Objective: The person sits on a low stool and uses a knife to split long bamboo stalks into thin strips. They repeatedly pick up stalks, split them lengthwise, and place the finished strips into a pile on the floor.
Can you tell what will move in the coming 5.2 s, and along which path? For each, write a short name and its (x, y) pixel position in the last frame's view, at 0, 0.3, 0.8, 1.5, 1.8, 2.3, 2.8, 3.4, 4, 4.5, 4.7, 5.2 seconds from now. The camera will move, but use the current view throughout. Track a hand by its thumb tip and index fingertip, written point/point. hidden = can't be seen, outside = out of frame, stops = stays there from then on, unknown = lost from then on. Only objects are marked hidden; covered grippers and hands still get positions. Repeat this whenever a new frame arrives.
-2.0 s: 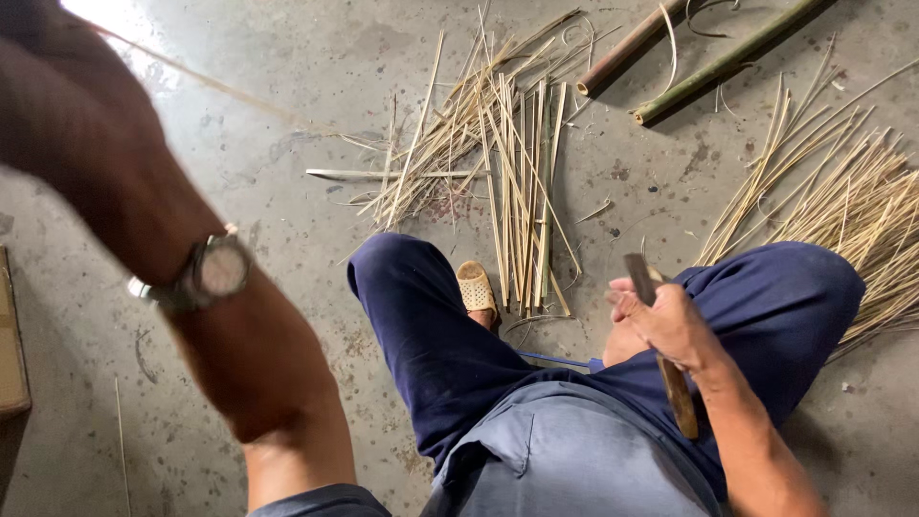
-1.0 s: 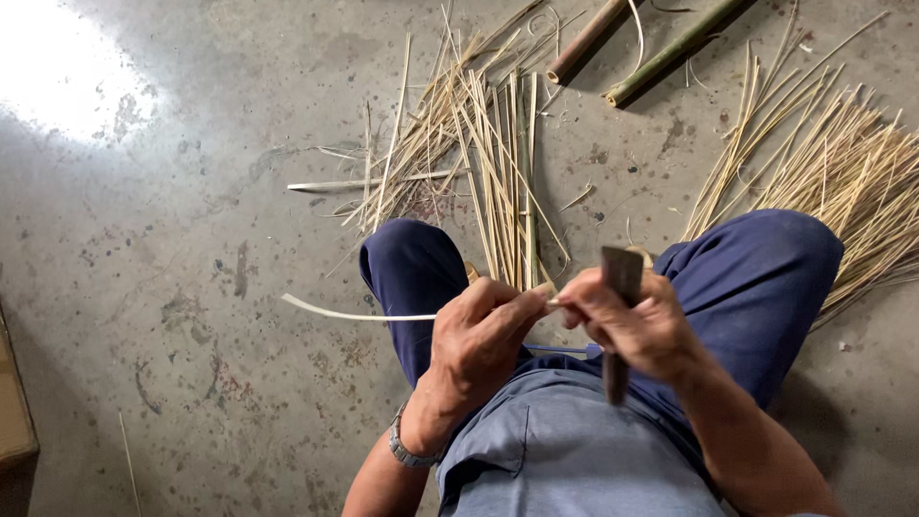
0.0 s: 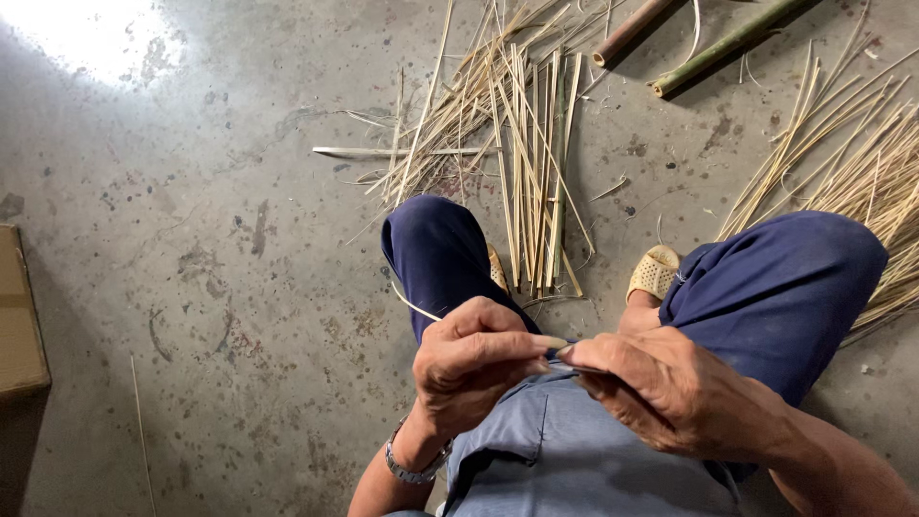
knife with wooden handle: (592, 369) (582, 381) (584, 391) (643, 398) (640, 400) (584, 380) (586, 386) (635, 401) (580, 380) stops
thin bamboo strip: (434, 317) (438, 321) (438, 324) (437, 322) (436, 322) (431, 322) (435, 323) (438, 329) (422, 341) stops
left hand: (548, 372)/(543, 339) (551, 391)/(546, 358) (547, 394)/(545, 367) (547, 401)/(537, 383) (543, 402)/(531, 385) (550, 383)/(544, 358) (544, 390)/(540, 362) (544, 413)/(536, 386) (549, 390)/(543, 360) stops
right hand: (588, 388)/(572, 355) (581, 401)/(563, 379) (582, 406)/(560, 383) (596, 413)/(568, 378) (595, 418)/(566, 380) (586, 399)/(567, 367) (587, 398)/(575, 372) (596, 425)/(568, 388) (583, 402)/(558, 367) (581, 398)/(565, 372) stops

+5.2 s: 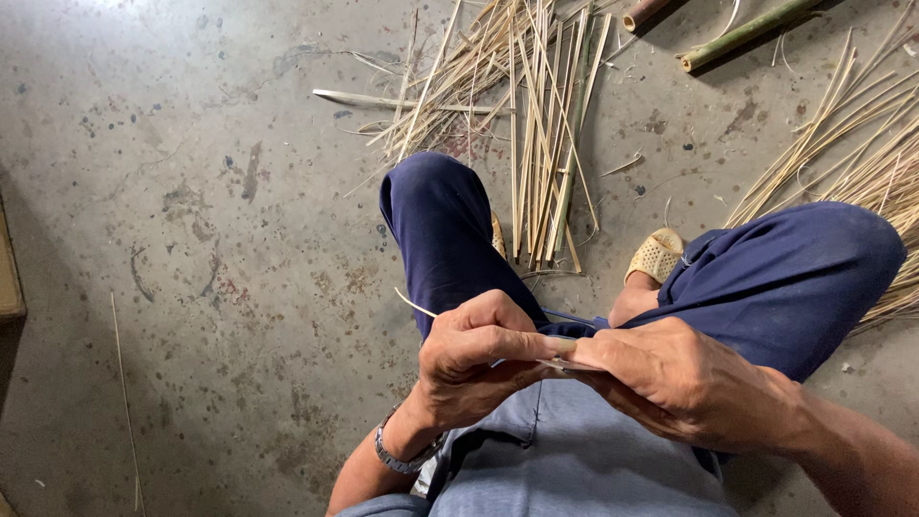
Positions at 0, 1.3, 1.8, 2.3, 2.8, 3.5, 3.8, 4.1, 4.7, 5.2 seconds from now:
knife with wooden handle: (589, 366) (589, 380) (584, 371) (599, 352) (603, 355) (616, 332) (608, 335) (622, 334) (622, 338) (605, 325)
thin bamboo strip: (434, 314) (437, 316) (435, 318) (430, 323) (495, 340) (538, 322) (561, 329) (585, 328) (632, 341) (650, 334)
left hand: (560, 375)/(555, 346) (556, 383)/(553, 360) (559, 376)/(555, 355) (551, 355)/(548, 333) (571, 348)/(566, 330) (544, 348)/(550, 313) (554, 337)/(557, 317) (538, 339)/(543, 298) (553, 342)/(557, 303) (570, 328)/(564, 310)
right hand: (589, 388)/(578, 358) (606, 395)/(580, 362) (595, 386)/(596, 377) (598, 375)/(591, 346) (593, 373)/(576, 343) (602, 361)/(596, 342) (598, 362)/(588, 341) (610, 357)/(598, 338) (606, 359)/(601, 343) (597, 355)/(582, 332)

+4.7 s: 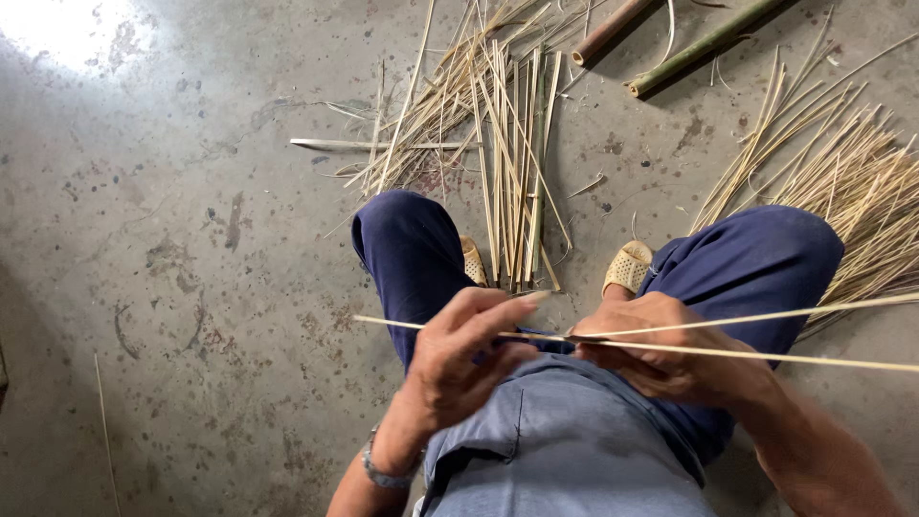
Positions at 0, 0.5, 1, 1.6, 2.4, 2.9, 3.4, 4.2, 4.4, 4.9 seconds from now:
knife with wooden handle: (595, 340) (580, 330) (583, 315) (588, 315) (588, 319) (579, 322) (581, 326) stops
thin bamboo strip: (603, 342) (620, 334) (639, 318) (641, 314) (655, 319) (670, 319) (676, 317) (683, 322) (699, 331) (720, 317)
left hand: (528, 349)/(529, 310) (545, 334)/(537, 317) (528, 331)/(525, 319) (520, 334)/(521, 311) (520, 335)/(520, 315) (548, 336)/(551, 309) (534, 339)/(534, 321) (537, 336)/(540, 318) (544, 339)/(546, 307) (524, 343)/(525, 327)
right hand: (581, 362)/(576, 347) (575, 359)/(559, 338) (580, 344)/(565, 324) (581, 343)/(568, 323) (585, 348)/(576, 331) (581, 350)/(566, 332) (576, 352)/(568, 336) stops

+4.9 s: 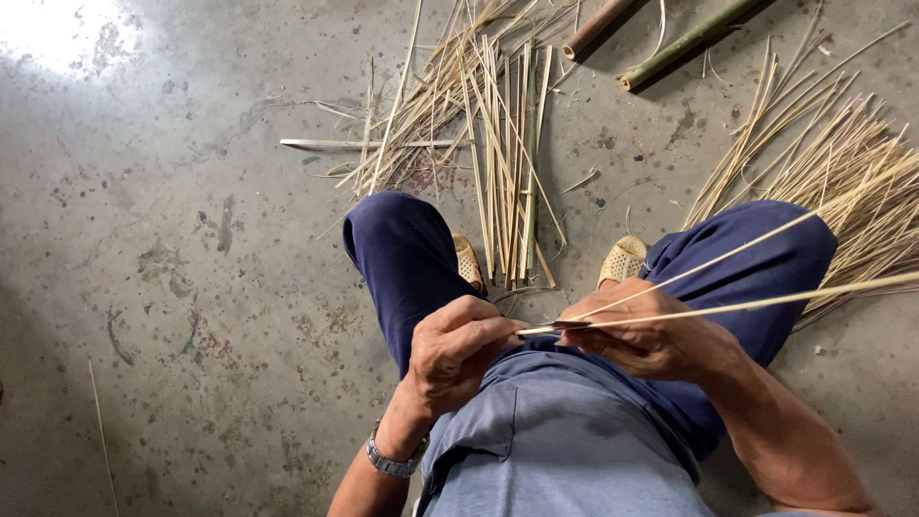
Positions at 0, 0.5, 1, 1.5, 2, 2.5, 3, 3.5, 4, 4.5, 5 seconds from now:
knife with wooden handle: (577, 326) (586, 311) (619, 302) (621, 305) (638, 303) (611, 306) (598, 314) (610, 275) (603, 278) (619, 264) (740, 189)
thin bamboo strip: (711, 310) (733, 274) (734, 163) (758, 212) (757, 237) (752, 195) (672, 143) (600, 120) (586, 119) (651, 120) (726, 156)
thin bamboo strip: hidden (569, 202) (625, 150) (645, 148) (540, 141) (558, 143) (538, 127) (508, 144) (521, 153) (585, 146) (609, 216)
left hand: (518, 341)/(518, 325) (540, 331)/(540, 310) (547, 313)/(547, 303) (542, 302)/(544, 304) (536, 297)/(547, 304) (530, 277)/(541, 290) (532, 266)/(544, 272) (539, 259)/(548, 259) (564, 279)/(568, 278) (565, 307)/(563, 304) (519, 324)/(520, 320)
right hand: (574, 348)/(566, 334) (575, 333)/(565, 323) (585, 281)/(578, 279) (589, 290)/(579, 285) (610, 286)/(600, 281) (581, 290)/(572, 285) (561, 296)/(553, 295) (574, 238)/(574, 239) (569, 236)/(568, 238) (615, 205)/(596, 209) (777, 115)/(751, 114)

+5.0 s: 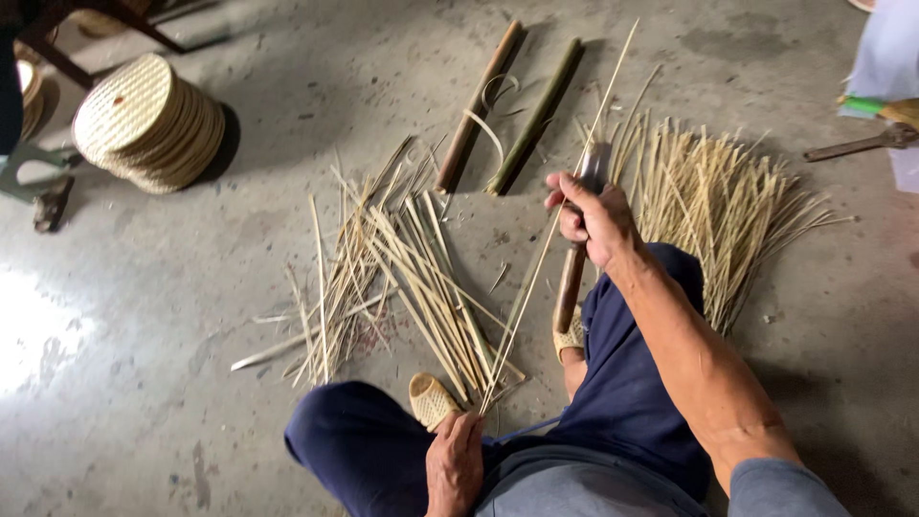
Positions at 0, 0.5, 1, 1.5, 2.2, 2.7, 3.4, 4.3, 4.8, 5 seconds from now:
knife with wooden handle: (580, 237) (652, 146) (796, 135) (764, 167) (714, 218) (554, 332) (543, 375) (480, 377) (575, 292) (605, 287)
thin bamboo strip: (557, 218) (571, 225) (652, 204) (604, 230) (525, 273) (441, 355) (343, 423) (344, 438) (358, 334) (374, 318)
thin bamboo strip: (520, 287) (505, 280) (465, 257) (567, 229) (586, 199) stops
left hand: (480, 423)/(479, 419) (457, 417)/(457, 410) (463, 357)/(463, 351) (562, 272)/(545, 253) (439, 334)/(442, 313) (460, 354)/(451, 336) (432, 405)/(420, 388) (427, 405)/(404, 392) (388, 415)/(363, 363) (252, 407)/(255, 366)
right hand: (569, 180)/(556, 184) (646, 83)/(641, 87) (827, 48)/(817, 65) unknown

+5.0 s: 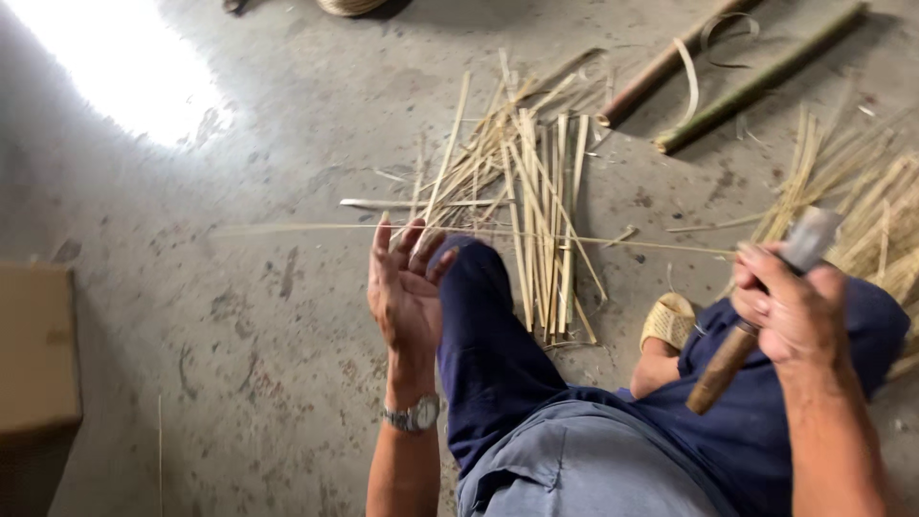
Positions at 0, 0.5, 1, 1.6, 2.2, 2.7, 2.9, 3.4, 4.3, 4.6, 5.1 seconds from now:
knife with wooden handle: (764, 309) (796, 371) (815, 334) (849, 293) (624, 312) (897, 289) (734, 307) (667, 307) (667, 368) (678, 363) (693, 371)
thin bamboo strip: (495, 233) (554, 246) (585, 248) (526, 255) (647, 192) (595, 203) (663, 204) (657, 232) (629, 225) (616, 221) (598, 237)
left hand: (377, 259)/(386, 225) (331, 244)/(332, 229) (306, 249)/(246, 258) (482, 288)/(482, 273) (543, 303)/(542, 299) (506, 305)/(503, 302) (534, 324)/(535, 324) (582, 325)/(592, 321) (560, 306)/(559, 303) (553, 306)/(558, 309) (552, 300)/(562, 308)
right hand: (755, 254)/(757, 257) (792, 251)/(789, 263) (826, 251)/(819, 266) (887, 222)/(833, 230) (586, 281)/(575, 282) (878, 213)/(881, 198) (720, 260)/(704, 236) (626, 270)/(619, 271) (684, 298)/(653, 293) (681, 292)/(639, 289) (710, 301)/(689, 304)

